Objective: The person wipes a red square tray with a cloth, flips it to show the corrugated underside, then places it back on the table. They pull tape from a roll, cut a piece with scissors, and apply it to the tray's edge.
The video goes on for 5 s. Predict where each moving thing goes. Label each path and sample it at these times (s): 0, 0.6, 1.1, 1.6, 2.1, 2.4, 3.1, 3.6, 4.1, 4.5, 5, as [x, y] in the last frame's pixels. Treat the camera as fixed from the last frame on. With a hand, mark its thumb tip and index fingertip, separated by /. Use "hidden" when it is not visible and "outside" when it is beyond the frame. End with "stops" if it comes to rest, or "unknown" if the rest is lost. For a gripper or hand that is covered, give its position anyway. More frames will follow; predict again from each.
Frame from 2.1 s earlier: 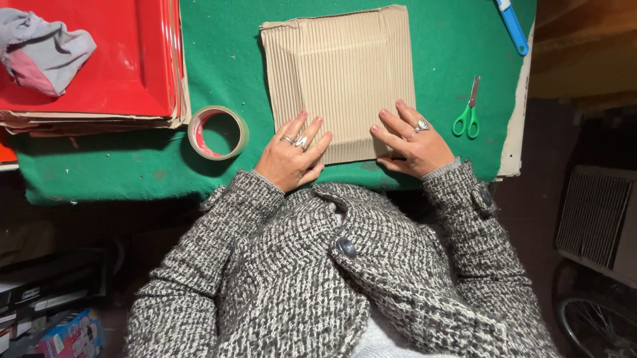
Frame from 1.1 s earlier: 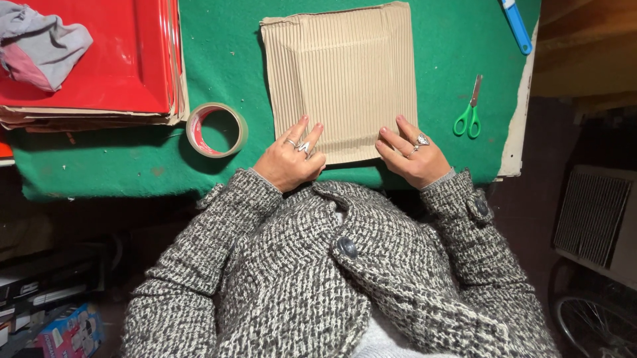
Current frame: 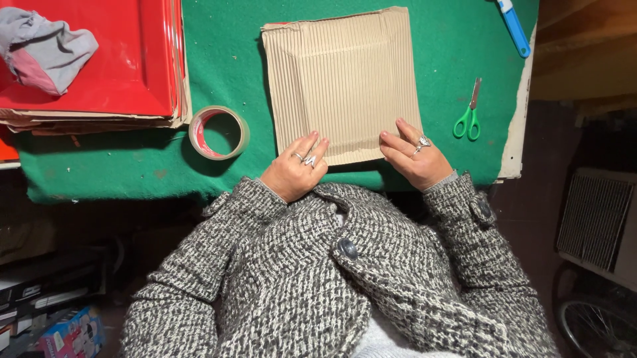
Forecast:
red square tray with corrugated cardboard backing: [342, 88] [340, 103] stops
left hand: [318, 166]/[312, 165] [320, 154]/[325, 123] [319, 160]/[318, 107] [318, 169]/[314, 100] [320, 167]/[314, 98] [319, 169]/[312, 100] [318, 170]/[313, 102] [339, 136]/[314, 68] [343, 94]/[318, 49] [336, 94]/[296, 35] [331, 102]/[291, 35]
right hand: [390, 156]/[384, 146] [388, 146]/[385, 129] [388, 145]/[389, 138] [380, 152]/[388, 143] [334, 107]/[329, 74] [327, 95]/[327, 56] [321, 71]/[329, 31] [322, 71]/[328, 31] [323, 73]/[328, 34] [322, 73]/[330, 33] [325, 63]/[349, 26]

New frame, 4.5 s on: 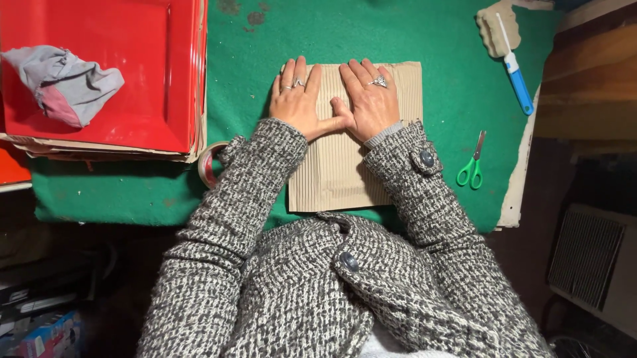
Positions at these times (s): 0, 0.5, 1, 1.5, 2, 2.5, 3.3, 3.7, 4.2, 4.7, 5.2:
left hand: [348, 122]/[313, 63] [341, 128]/[308, 63] [338, 118]/[307, 64] [334, 112]/[307, 64] [328, 96]/[322, 69] [347, 91]/[347, 90] [349, 90]/[344, 88] [337, 88]/[332, 86] [329, 88]/[325, 82] [326, 89]/[320, 86] [325, 124]/[321, 121]
right hand: [336, 101]/[345, 65] [340, 92]/[364, 59] [345, 89]/[383, 58] [366, 82]/[397, 57] [377, 79]/[393, 56] [375, 77]/[389, 56] [355, 90]/[358, 83] [376, 90]/[380, 82] [392, 89]/[394, 82] stops

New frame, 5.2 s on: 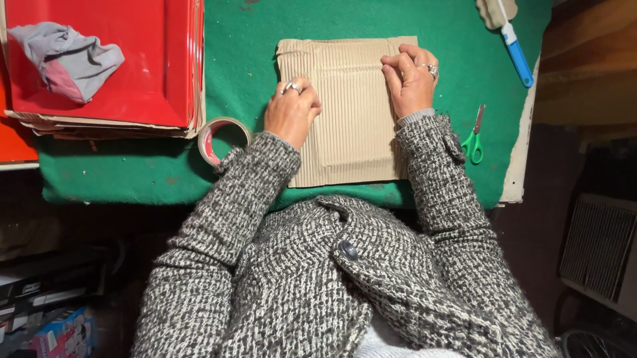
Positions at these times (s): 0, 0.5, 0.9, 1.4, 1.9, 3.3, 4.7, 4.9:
left hand: [317, 110]/[312, 107] [319, 155]/[313, 152] [320, 161]/[313, 154] [322, 159]/[319, 150] [325, 163]/[319, 155] [321, 163]/[322, 134] [314, 141]/[304, 116] [313, 142]/[302, 118]
right hand: [384, 68]/[387, 63] [382, 69]/[384, 63] [371, 88]/[370, 87] [334, 156]/[341, 144] [358, 160]/[353, 148] [390, 164]/[392, 144] [379, 117]/[396, 92] [384, 114]/[401, 93]

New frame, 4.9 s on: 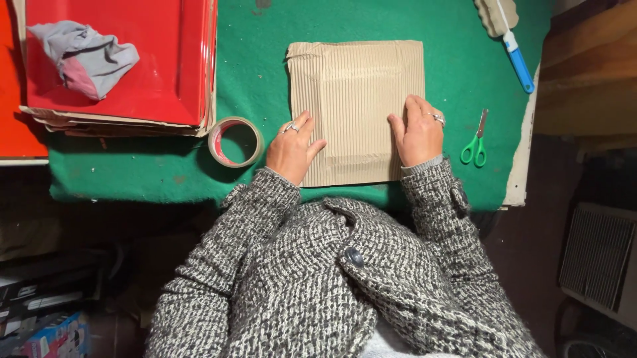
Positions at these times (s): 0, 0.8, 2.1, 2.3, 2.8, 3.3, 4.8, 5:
red square tray with corrugated cardboard backing: [358, 113] [360, 115] [363, 117] [364, 122] [370, 128] [377, 118] [357, 110] [357, 110]
left hand: [322, 143]/[311, 120] [324, 141]/[308, 123] [321, 145]/[306, 125] [321, 146]/[306, 126] [312, 132]/[298, 114] [306, 129]/[305, 110] [279, 74]/[284, 70] [285, 48]/[278, 39]
right hand: [392, 118]/[410, 98] [402, 117]/[432, 99] [416, 107]/[412, 98] [420, 114]/[418, 99] [428, 126]/[427, 107] [438, 130]/[438, 106] [443, 114]/[434, 101] [439, 100]/[449, 84]

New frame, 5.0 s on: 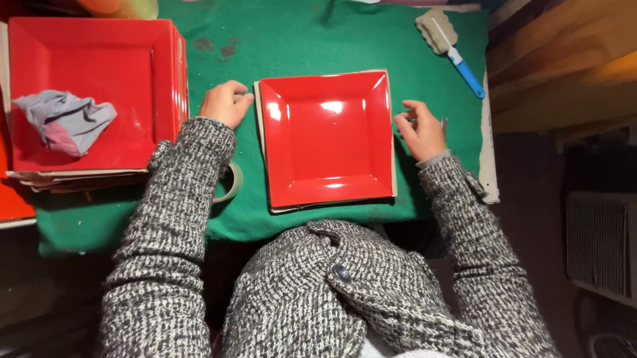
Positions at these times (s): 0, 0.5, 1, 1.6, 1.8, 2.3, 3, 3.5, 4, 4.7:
red square tray with corrugated cardboard backing: [326, 139] [324, 145] [328, 151] [328, 153] [328, 152] [332, 151] [332, 151] [334, 153] [329, 158] [328, 161]
left hand: [251, 95]/[244, 88] [253, 82]/[257, 83] [259, 95]/[259, 89] [259, 96]/[252, 84] [259, 98]/[248, 87] [265, 98]/[252, 89] [263, 99]/[251, 88] [264, 99]/[254, 88] [281, 97]/[272, 96] [276, 101]/[273, 98]
right hand: [398, 120]/[405, 104] [355, 96]/[356, 72] [306, 105]/[300, 81] [299, 108]/[297, 86] [299, 109]/[296, 85] [300, 114]/[300, 90] [300, 115]/[299, 90] [300, 116]/[300, 90] [301, 94]/[307, 91] [350, 95]/[353, 93]

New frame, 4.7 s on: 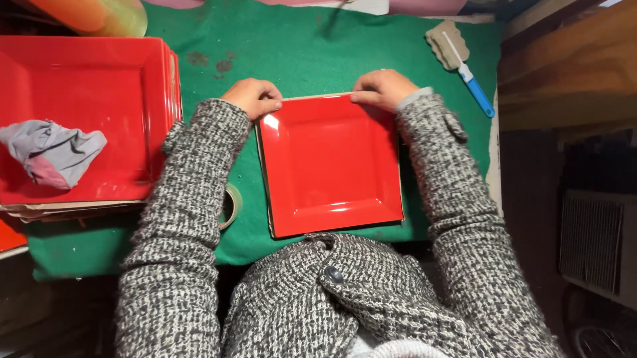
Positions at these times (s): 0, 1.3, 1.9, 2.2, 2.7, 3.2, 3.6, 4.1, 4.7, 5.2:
red square tray with corrugated cardboard backing: [331, 164] [322, 136] stops
roll of clear packing tape: [229, 207] [229, 207] [303, 202] [314, 211] [331, 195] [324, 208] [323, 209] [323, 193] [322, 207] [317, 220]
left hand: [279, 102]/[276, 99] [223, 164]/[210, 155] [288, 214]/[287, 200] [306, 220]/[309, 204] [316, 220]/[311, 201] [325, 211]/[323, 195] [320, 207]/[320, 199] [311, 187]/[307, 183] [291, 165]/[286, 165] [276, 143]/[267, 140]
right hand: [354, 98]/[357, 95] [380, 146]/[383, 129] [337, 208]/[336, 163] [339, 213]/[331, 185] [339, 221]/[338, 166] [333, 230]/[332, 172] [333, 231]/[332, 172] [327, 222]/[331, 206] [336, 235]/[337, 223] [329, 238]/[316, 231]

